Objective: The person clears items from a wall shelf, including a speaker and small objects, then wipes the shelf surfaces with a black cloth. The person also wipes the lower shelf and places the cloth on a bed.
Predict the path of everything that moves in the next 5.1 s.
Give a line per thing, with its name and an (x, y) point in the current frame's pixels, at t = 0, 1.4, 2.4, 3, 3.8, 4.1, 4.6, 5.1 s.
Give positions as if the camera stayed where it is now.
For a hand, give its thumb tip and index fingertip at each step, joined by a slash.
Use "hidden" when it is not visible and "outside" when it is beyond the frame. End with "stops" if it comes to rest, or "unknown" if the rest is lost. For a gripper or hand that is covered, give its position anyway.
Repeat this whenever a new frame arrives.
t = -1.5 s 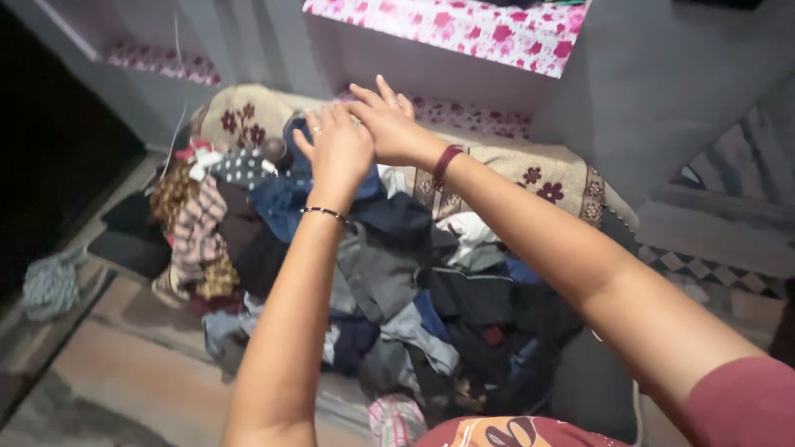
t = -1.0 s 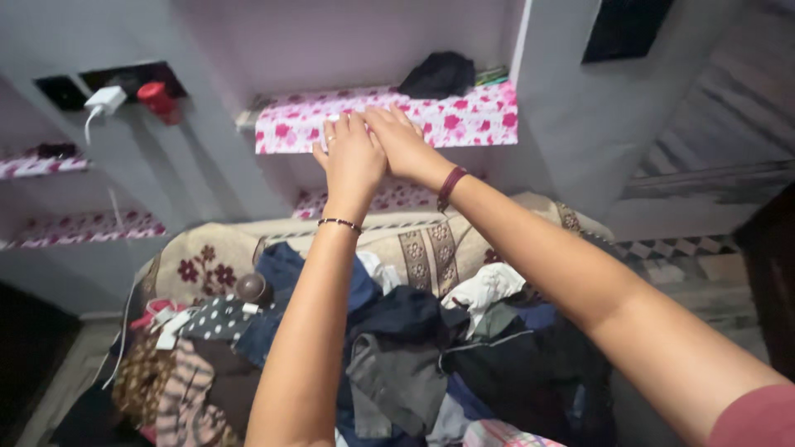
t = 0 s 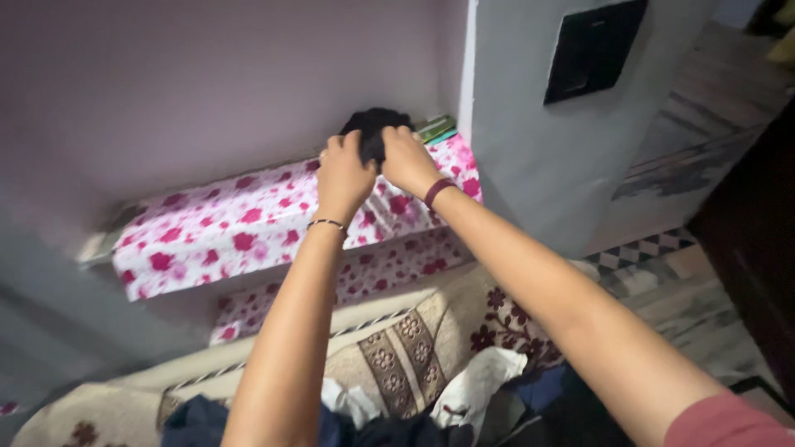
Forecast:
black cloth: (375, 129) (319, 170) stops
bunch of small green packets: (435, 129) (392, 157) (395, 154) (391, 148) (389, 144) (389, 142) (359, 153) (323, 327)
left hand: (371, 161)/(357, 130) (381, 138)/(386, 135) (378, 131)/(378, 121) (377, 152)/(375, 144) (379, 150)/(375, 149) (378, 147)/(371, 141) (348, 169)/(339, 149) (288, 320)/(284, 304)
right hand: (389, 160)/(389, 140) (407, 157)/(405, 153) (415, 133)/(419, 130) (404, 144)/(404, 149) (388, 143)/(391, 144) (392, 147)/(391, 145) (362, 162)/(364, 154) (338, 314)/(339, 302)

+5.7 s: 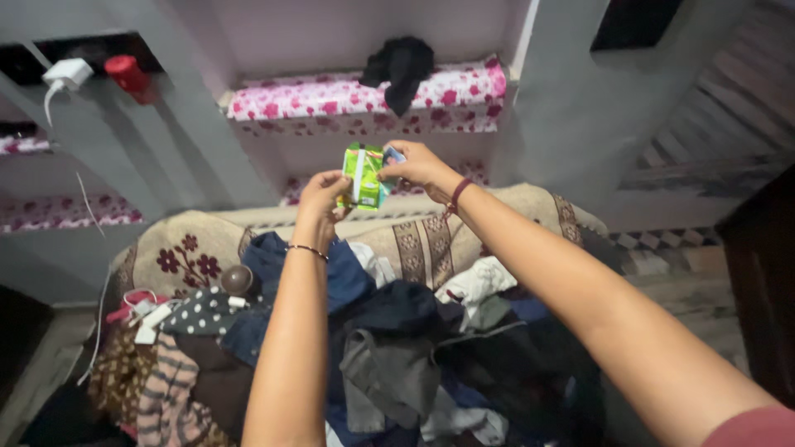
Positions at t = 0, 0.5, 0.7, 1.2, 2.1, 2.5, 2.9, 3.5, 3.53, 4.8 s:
bunch of small green packets: (365, 175) (346, 278) (319, 379) outside outside outside outside hidden hidden hidden
left hand: (348, 180)/(344, 175) (329, 265)/(327, 263) (290, 360)/(294, 354) outside outside outside outside outside (311, 437)/(290, 426) (400, 106)/(393, 95)
right hand: (380, 177)/(382, 165) (359, 266)/(349, 244) (327, 354)/(313, 329) outside outside outside outside outside outside/(295, 426) (433, 88)/(418, 73)

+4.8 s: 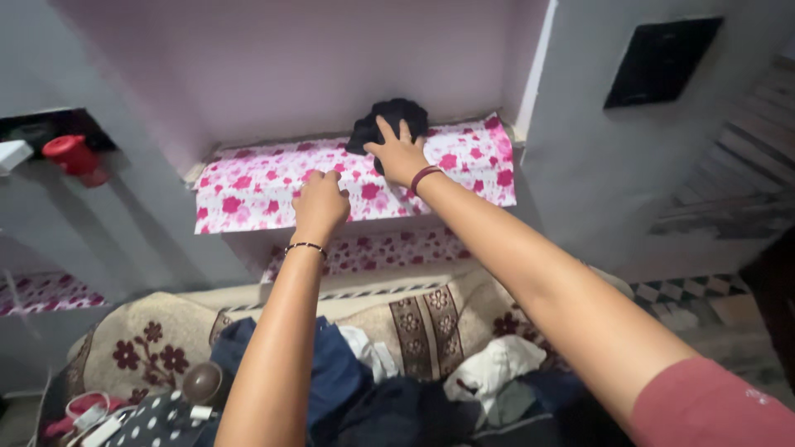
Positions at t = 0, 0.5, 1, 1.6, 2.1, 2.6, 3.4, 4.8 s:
black cloth: (388, 127) (385, 139) (378, 107) (347, 115) (345, 121) (347, 131) (352, 134) (466, 112)
left hand: (344, 192)/(337, 179) (348, 161)/(338, 158) (354, 156)/(345, 151) (334, 156)/(320, 154) (326, 147)/(314, 135) (304, 160)/(301, 156) (300, 160)/(298, 155) (396, 133)/(385, 123)
right hand: (385, 165)/(367, 150) (393, 168)/(360, 130) (383, 100)/(371, 87) (358, 108)/(346, 94) (359, 121)/(349, 109) (341, 133)/(328, 120) (345, 150)/(343, 130) (462, 114)/(466, 107)

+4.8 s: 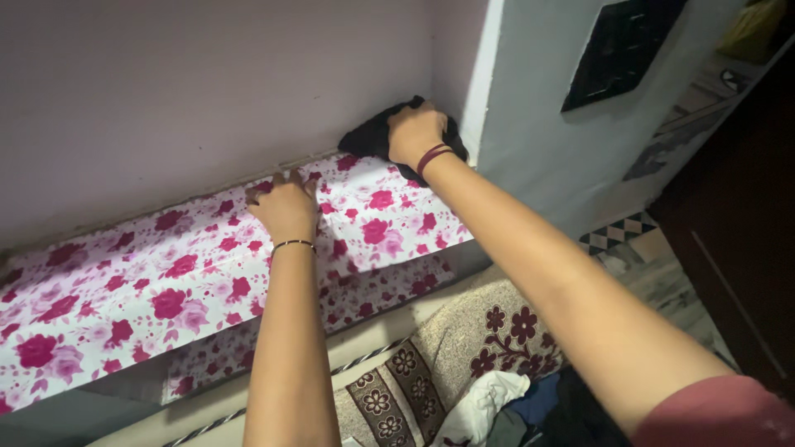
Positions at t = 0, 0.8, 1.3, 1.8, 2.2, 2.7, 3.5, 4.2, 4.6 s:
black cloth: (400, 137) (395, 141) (343, 178) (351, 184) (290, 191) (155, 239) (163, 244) (76, 280) (94, 269)
left hand: (313, 182)/(292, 169) (307, 173)/(290, 157) (331, 146)/(300, 128) (401, 181)/(383, 152) (313, 193)/(288, 161) (189, 227)/(150, 204) (208, 226)/(179, 208) (105, 225)/(79, 233) (139, 242)/(102, 226)
right hand: (398, 143)/(401, 133) (380, 121)/(385, 92) (347, 168)/(381, 138) (402, 145)/(417, 129) (395, 172)/(406, 156) (367, 174)/(381, 169) (218, 227)/(215, 201) (210, 235)/(218, 216) (212, 236)/(218, 214)

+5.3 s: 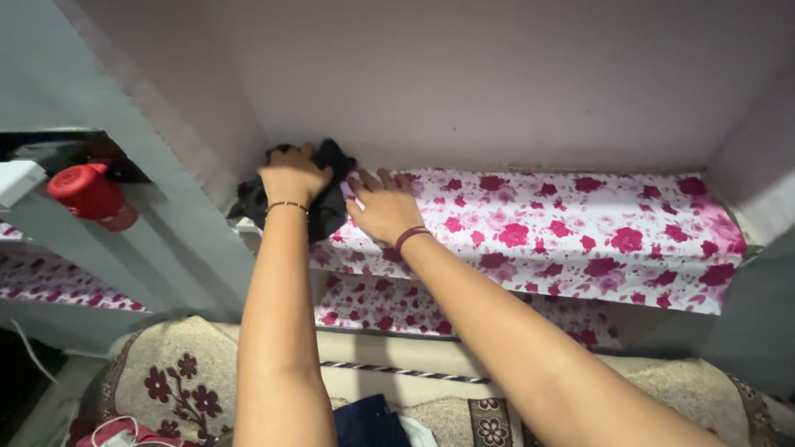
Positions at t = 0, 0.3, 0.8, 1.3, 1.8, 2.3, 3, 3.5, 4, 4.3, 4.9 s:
black cloth: (298, 192) (297, 190) (258, 261) (309, 199) (289, 200) (306, 256) (451, 178) (395, 161) (349, 209) (388, 195) (551, 191)
left hand: (327, 173)/(308, 155) (325, 164)/(297, 152) (276, 218)/(254, 205) (331, 173)/(312, 156) (292, 179)/(275, 158) (304, 225)/(279, 200) (357, 130)/(357, 126) (319, 222)/(324, 192) (327, 212)/(317, 194) (331, 214)/(318, 201) (346, 183)/(339, 171)
right hand: (350, 203)/(353, 177) (354, 202)/(354, 179) (344, 204)/(348, 182) (357, 205)/(355, 183) (351, 203)/(355, 181) (341, 196)/(347, 179) (449, 180)/(446, 135) (374, 170)/(396, 109) (329, 222)/(318, 179) (398, 210)/(394, 176) (569, 201)/(586, 164)

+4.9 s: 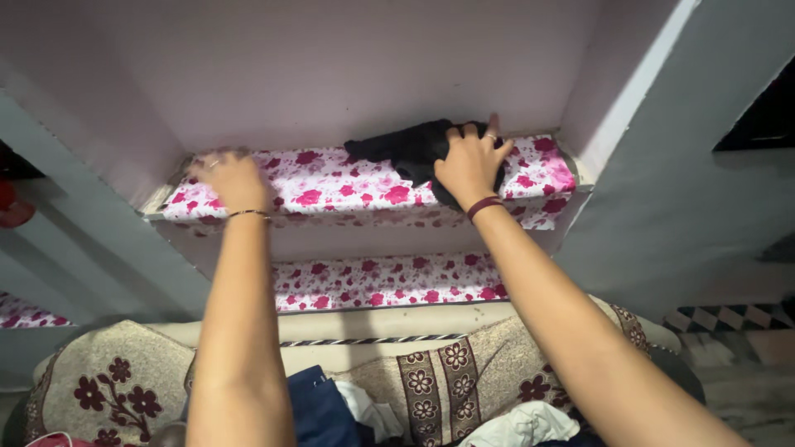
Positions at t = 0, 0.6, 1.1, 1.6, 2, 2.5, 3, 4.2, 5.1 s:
black cloth: (429, 155) (449, 145) (514, 153) (535, 164) (537, 168) (542, 176) (531, 194) (556, 273) (514, 229)
left hand: (255, 166)/(247, 155) (403, 161)/(393, 145) (416, 156)/(412, 164) (474, 161)/(460, 137) (472, 159)/(457, 137) (473, 158)/(458, 138) (474, 159)/(463, 141) (477, 154)/(465, 146) (458, 191)/(446, 196)
right hand: (443, 162)/(452, 130) (411, 165)/(420, 145) (478, 155)/(498, 139) (509, 161)/(517, 136) (514, 157)/(518, 134) (516, 157)/(524, 139) (502, 168)/(507, 153) (576, 219)/(564, 221) (536, 162)/(521, 176)

